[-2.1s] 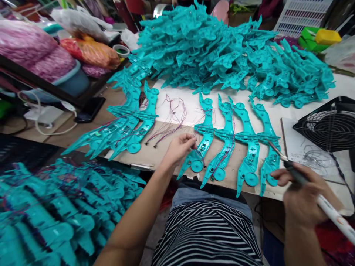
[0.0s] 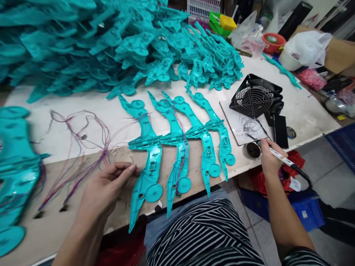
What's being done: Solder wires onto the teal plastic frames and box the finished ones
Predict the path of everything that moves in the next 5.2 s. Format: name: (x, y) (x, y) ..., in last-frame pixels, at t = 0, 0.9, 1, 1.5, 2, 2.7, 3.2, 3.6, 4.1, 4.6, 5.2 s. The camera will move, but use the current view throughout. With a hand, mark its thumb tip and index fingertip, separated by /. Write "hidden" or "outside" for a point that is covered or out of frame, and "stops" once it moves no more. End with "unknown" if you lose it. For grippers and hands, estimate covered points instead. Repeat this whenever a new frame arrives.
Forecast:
white-handled soldering iron: (275, 153) (234, 172) (214, 179) (187, 189) (183, 193) (184, 191) (192, 181) (191, 181) (188, 180) (192, 179) (210, 173)
red and blue wire harness: (111, 148) (110, 151) (109, 151) (104, 153) (105, 155) (105, 155) (103, 153) (107, 152) stops
left hand: (142, 166)/(134, 168) (146, 163)/(147, 165) (147, 164)/(148, 165) (143, 173)/(140, 175) (144, 174)/(140, 176) (144, 173)/(141, 175) (137, 165)/(144, 166) (149, 163)/(149, 165) stops
right hand: (263, 139)/(260, 139) (220, 159)/(217, 158) (200, 169)/(195, 169) (172, 181)/(163, 183) (169, 186)/(158, 188) (170, 182)/(159, 185) (178, 172)/(168, 172) (175, 173)/(167, 174) (172, 174)/(164, 175) (178, 171)/(170, 170) (195, 163)/(189, 162)

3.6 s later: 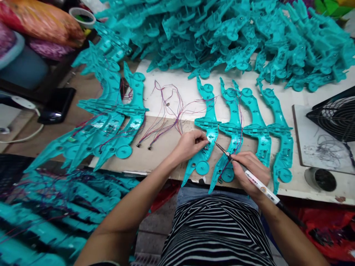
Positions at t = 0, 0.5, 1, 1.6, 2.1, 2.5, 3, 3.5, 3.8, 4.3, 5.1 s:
white-handled soldering iron: (250, 176) (245, 173) (252, 174) (275, 179) (298, 188) (300, 195) (304, 193) (280, 196) (274, 196) (273, 199) (276, 198)
red and blue wire harness: (240, 134) (240, 134) (240, 134) (240, 134) (240, 134) (242, 140) (247, 137) (239, 136) stops
left hand: (206, 142)/(206, 143) (207, 142)/(206, 144) (207, 142)/(206, 144) (207, 143)/(206, 144) (222, 146)/(218, 140) (237, 147)/(236, 148) (236, 132)/(231, 136) (226, 153)/(226, 156) stops
right hand: (234, 161)/(228, 159) (229, 160)/(224, 158) (236, 160)/(232, 156) (257, 161)/(254, 158) (277, 167)/(274, 162) (277, 171)/(276, 167) (281, 171)/(281, 167) (261, 180)/(257, 176) (257, 180)/(253, 177) (255, 181)/(251, 178) (257, 181)/(255, 178)

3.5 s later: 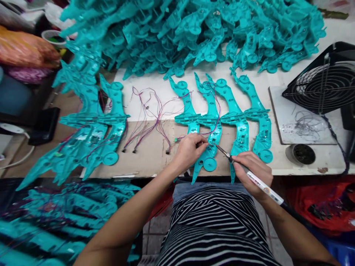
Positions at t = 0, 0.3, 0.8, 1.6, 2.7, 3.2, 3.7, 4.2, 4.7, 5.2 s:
white-handled soldering iron: (251, 175) (247, 175) (246, 179) (248, 178) (255, 171) (253, 167) (251, 168) (256, 166) (261, 165) (261, 166)
left hand: (206, 144)/(207, 147) (207, 145)/(208, 147) (206, 145)/(207, 147) (205, 144)/(207, 148) (208, 137)/(209, 139) (213, 138)/(213, 140) (213, 138)/(213, 141) (213, 138)/(212, 141) (212, 138)/(213, 141) (209, 135)/(210, 137)
right hand: (235, 163)/(229, 160) (232, 164)/(226, 161) (231, 166)/(225, 163) (232, 165)/(227, 162) (238, 158)/(233, 153) (237, 156)/(233, 152) (236, 157)/(231, 153) (241, 154)/(236, 151) (244, 152)/(240, 150) (244, 154)/(241, 150)

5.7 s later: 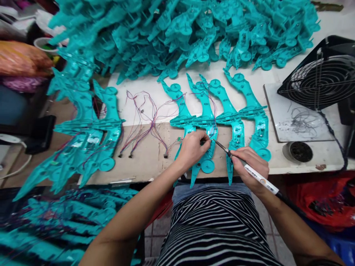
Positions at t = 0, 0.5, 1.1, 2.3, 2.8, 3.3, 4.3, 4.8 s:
white-handled soldering iron: (248, 168) (245, 169) (260, 163) (246, 168) (257, 166) (262, 153) (257, 135) (242, 142)
teal plastic frame: (207, 122) (207, 122) (207, 122) (207, 122) (207, 122) (207, 122) (202, 118) (181, 121)
teal plastic frame: (231, 119) (231, 119) (231, 119) (231, 119) (231, 119) (231, 119) (236, 115) (223, 120)
red and blue wire harness: (214, 124) (214, 123) (214, 123) (214, 123) (215, 124) (214, 121) (191, 120) (191, 120)
left hand: (206, 142)/(208, 144) (206, 142)/(208, 144) (206, 142)/(208, 143) (206, 142)/(208, 144) (206, 142)/(208, 144) (206, 142)/(209, 144) (209, 144)/(203, 134) (148, 139)/(143, 134)
right hand: (232, 158)/(228, 154) (231, 159)/(225, 156) (242, 152)/(240, 143) (231, 157)/(225, 156) (240, 154)/(234, 150) (245, 140)/(244, 132) (244, 130)/(246, 120) (227, 138)/(230, 128)

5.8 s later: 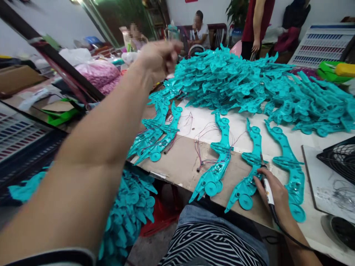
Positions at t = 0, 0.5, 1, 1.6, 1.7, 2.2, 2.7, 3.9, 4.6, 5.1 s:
white-handled soldering iron: (267, 187) (313, 178) (328, 185) (318, 177) (315, 177) (300, 172) (289, 180) outside outside (308, 235)
red and blue wire harness: (179, 66) (254, 87) (262, 163) (257, 166) (253, 162) (253, 163) (249, 162) (258, 166) stops
left hand: (173, 56)/(183, 61) (245, 85)/(256, 89) (255, 172)/(252, 169) (245, 172)/(248, 168) (242, 165)/(244, 163) (243, 162)/(245, 161) (243, 157)/(245, 157) (268, 181)/(257, 181) (257, 175)/(253, 176) (258, 179)/(257, 181)
right hand: (255, 177)/(257, 169) (281, 159)/(292, 150) (293, 177)/(300, 169) (284, 169)/(284, 162) (282, 170)/(282, 165) (276, 166)/(274, 164) (270, 173)/(267, 173) outside (352, 223)/(338, 214) (287, 212)/(281, 204)

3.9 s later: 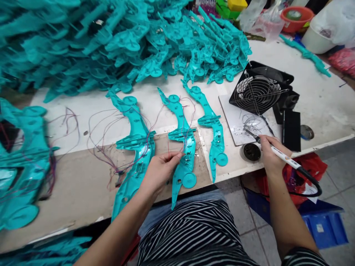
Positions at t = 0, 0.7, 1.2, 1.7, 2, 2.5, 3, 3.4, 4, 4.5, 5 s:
white-handled soldering iron: (276, 151) (268, 164) (225, 182) (221, 183) (222, 184) (214, 155) (198, 147) (199, 157) (217, 193) (215, 198) (214, 201)
left hand: (189, 154)/(185, 157) (181, 152)/(181, 153) (187, 153)/(186, 155) (187, 153)/(186, 155) (186, 152)/(186, 155) (187, 152)/(186, 154) (186, 153)/(186, 149) (183, 155)/(181, 158) (181, 160)/(179, 163) stops
right hand: (263, 137)/(258, 136) (250, 149)/(243, 147) (211, 171)/(203, 169) (208, 171)/(199, 170) (208, 171)/(201, 171) (199, 150)/(196, 141) (184, 143)/(179, 134) (186, 154)/(182, 144) (204, 180)/(194, 181) (202, 184)/(192, 185) (199, 186)/(188, 186)

